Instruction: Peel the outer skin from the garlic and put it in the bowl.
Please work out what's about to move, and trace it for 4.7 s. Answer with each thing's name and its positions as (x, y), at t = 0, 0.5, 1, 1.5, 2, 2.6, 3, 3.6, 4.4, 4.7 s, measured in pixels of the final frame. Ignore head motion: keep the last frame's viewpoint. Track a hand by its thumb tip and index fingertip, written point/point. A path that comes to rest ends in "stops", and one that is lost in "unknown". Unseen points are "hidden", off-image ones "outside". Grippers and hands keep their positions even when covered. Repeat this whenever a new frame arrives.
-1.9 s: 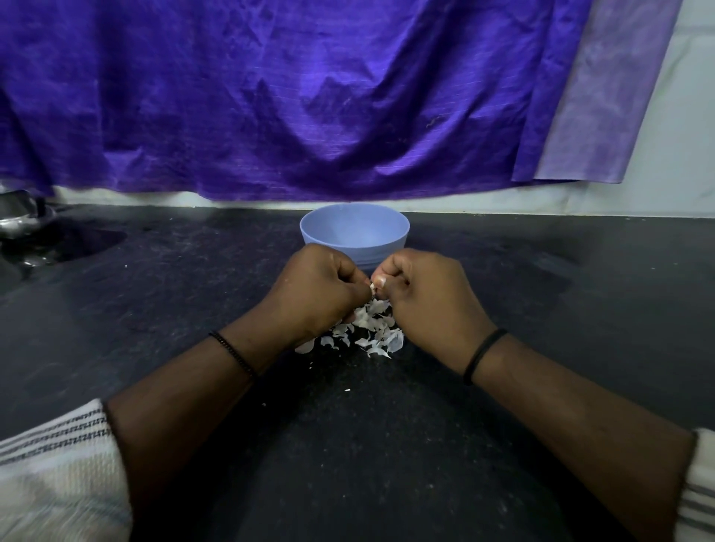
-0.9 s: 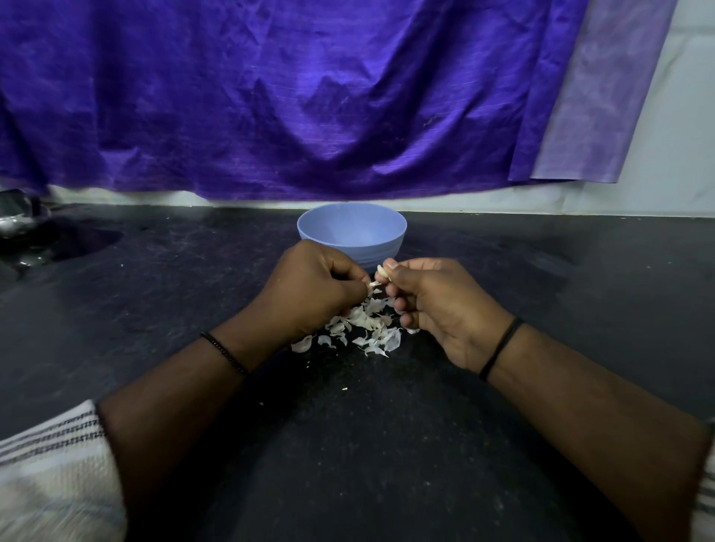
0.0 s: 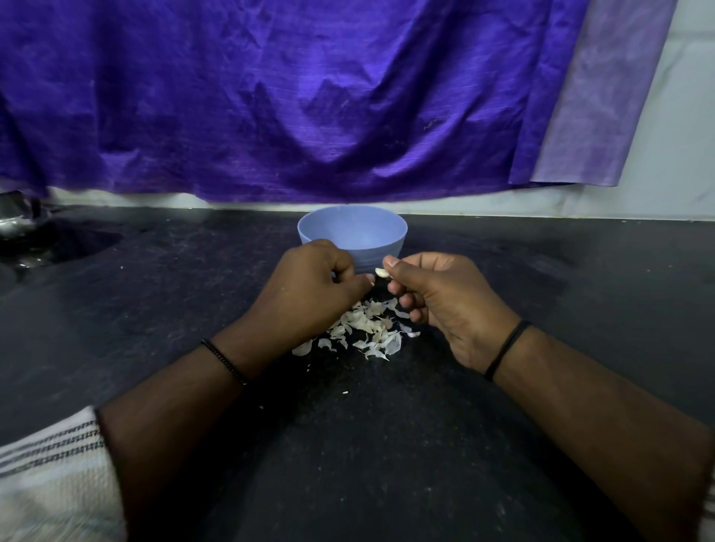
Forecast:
small garlic clove: (382, 273) (382, 273) (379, 270) (379, 262) (390, 259) (387, 265) (377, 261) (382, 267) stops
left hand: (369, 277)/(344, 298) (349, 266)/(343, 287) (366, 269)/(369, 271) (370, 262)/(368, 268) (376, 260)/(380, 260) (384, 270)/(387, 259) (376, 264)/(376, 256) (374, 267)/(380, 266) (366, 267)/(373, 276) (365, 264)/(368, 275)
right hand: (384, 262)/(385, 276) (383, 271)/(379, 267) (387, 267)/(383, 267) (384, 256)/(377, 270) (393, 246)/(381, 270) (394, 247)/(382, 278) (383, 256)/(379, 263) (389, 253)/(388, 267) (382, 263)/(383, 274) (381, 261)/(376, 271)

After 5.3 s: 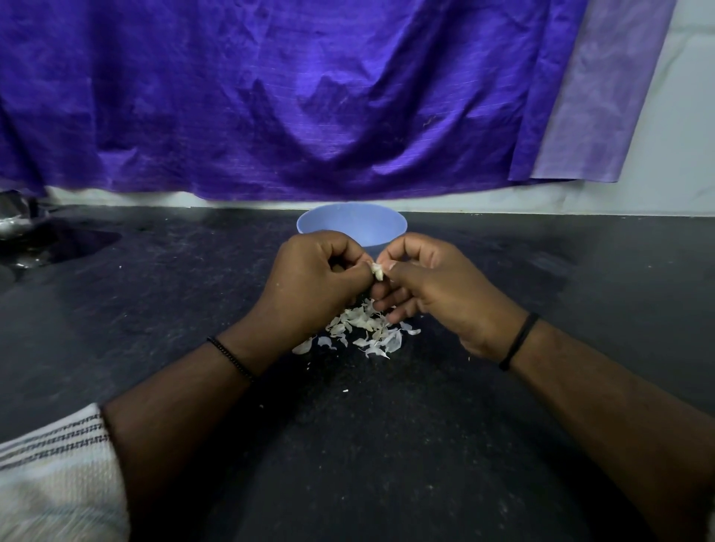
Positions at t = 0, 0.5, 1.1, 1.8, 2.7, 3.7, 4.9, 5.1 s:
left hand: (365, 266)/(368, 274) (365, 260)/(365, 272) (354, 252)/(355, 265) (369, 262)/(370, 268) (363, 269)/(366, 274) (362, 269)/(363, 275) (361, 283)/(365, 288) (358, 284)/(362, 287)
right hand: (382, 266)/(376, 271) (377, 277)/(375, 272) (381, 272)/(370, 262) (381, 274)/(382, 263) (381, 275)/(377, 267) (381, 266)/(376, 263) (375, 281)/(377, 279) (374, 280)/(374, 277)

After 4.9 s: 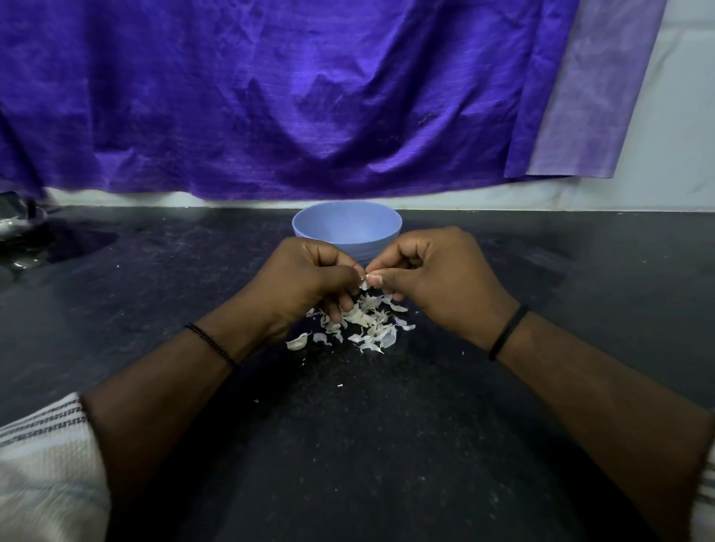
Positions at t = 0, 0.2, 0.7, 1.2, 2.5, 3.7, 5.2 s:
small garlic clove: (365, 278) (363, 276) (364, 263) (366, 262) (376, 256) (369, 265) (378, 258)
left hand: (356, 279)/(359, 284) (353, 280)/(357, 284) (363, 268)/(366, 272) (361, 264)/(362, 267) (371, 262)/(366, 261) (364, 264)/(362, 267) (362, 246)/(370, 254)
right hand: (369, 277)/(371, 274) (368, 276)/(367, 273) (371, 257)/(367, 254) (379, 255)/(365, 247) (379, 259)/(378, 252) (374, 261)/(373, 258) (385, 261)/(376, 253)

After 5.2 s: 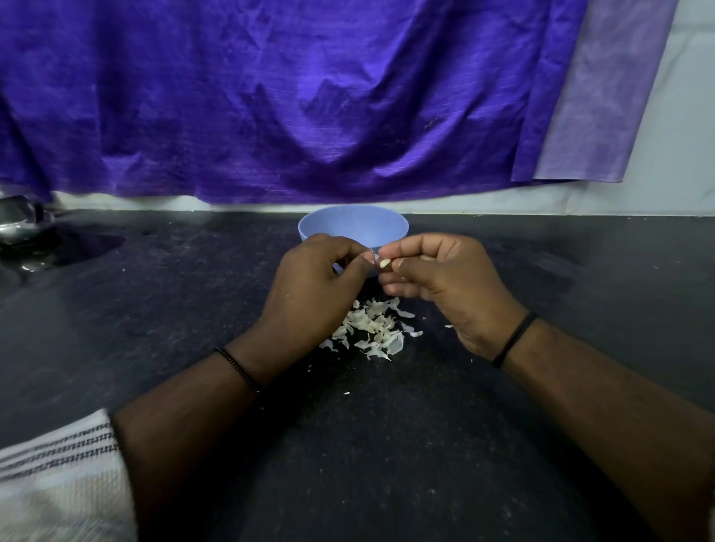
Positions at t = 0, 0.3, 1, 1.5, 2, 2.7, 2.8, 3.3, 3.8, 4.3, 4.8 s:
plump garlic clove: hidden hidden hidden hidden hidden hidden hidden hidden (365, 316) (365, 309) (374, 284)
left hand: (369, 252)/(377, 260) (361, 255)/(363, 268) (350, 282)/(363, 291) (355, 275)/(350, 288) (376, 277)/(354, 290) (373, 271)/(372, 287) (370, 270)/(366, 283) (368, 286)/(354, 289) (356, 278)/(333, 298) (353, 273)/(333, 301) (372, 271)/(364, 293)
right hand: (392, 266)/(383, 258) (387, 272)/(386, 258) (393, 246)/(394, 249) (390, 194)/(367, 187) (367, 274)/(364, 271) (369, 276)/(376, 280) (379, 269)/(374, 282) (390, 297)/(383, 289) (356, 316)/(369, 313) (362, 314)/(373, 309) (368, 291)/(371, 282)

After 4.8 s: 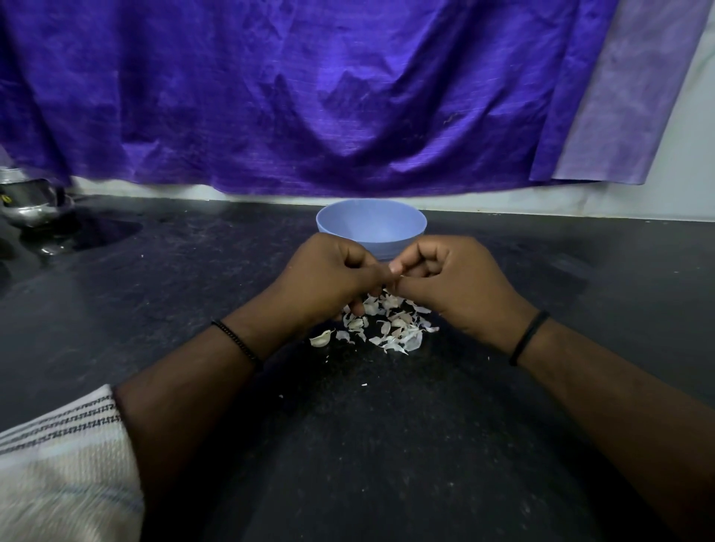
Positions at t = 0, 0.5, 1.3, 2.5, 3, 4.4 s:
plump garlic clove: (393, 278) (377, 270) (389, 269) (389, 265) (391, 261) (414, 228)
left hand: (392, 265)/(382, 287) (369, 260)/(365, 280) (380, 265)/(380, 276) (386, 263)/(385, 277) (383, 258)/(386, 268) (387, 261)/(386, 270)
right hand: (387, 284)/(390, 276) (414, 251)/(403, 265) (391, 268)/(393, 267) (397, 259)/(388, 271) (391, 262)/(384, 260) (415, 227)/(389, 236)

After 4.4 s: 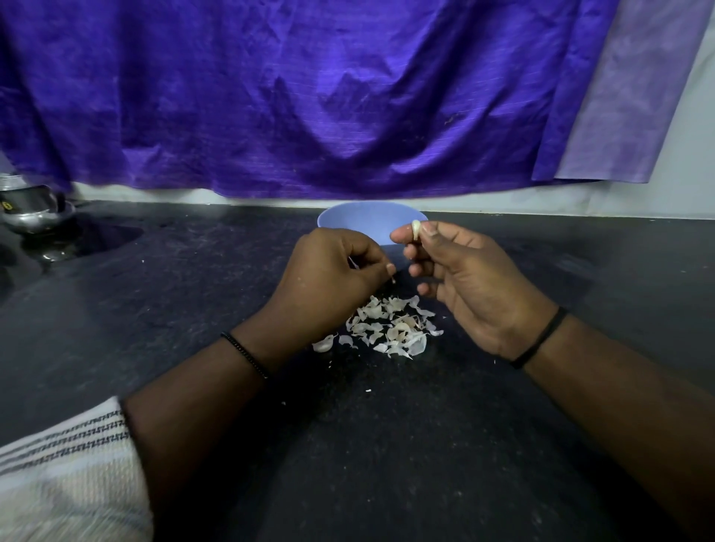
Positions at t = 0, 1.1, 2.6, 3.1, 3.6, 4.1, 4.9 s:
plump garlic clove: (417, 230) (395, 243) (394, 255) (392, 254) (393, 250) (396, 249) (389, 255)
left hand: (390, 264)/(389, 273) (389, 254)/(390, 259) (384, 258)/(381, 265) (386, 256)/(381, 265) (378, 250)/(383, 261) (389, 250)/(391, 258) (384, 254)/(385, 269)
right hand: (418, 229)/(392, 239) (402, 245)/(390, 237) (397, 255)/(388, 248) (399, 255)/(386, 247) (401, 252)/(395, 235) (400, 251)/(399, 244) (402, 258)/(392, 250)

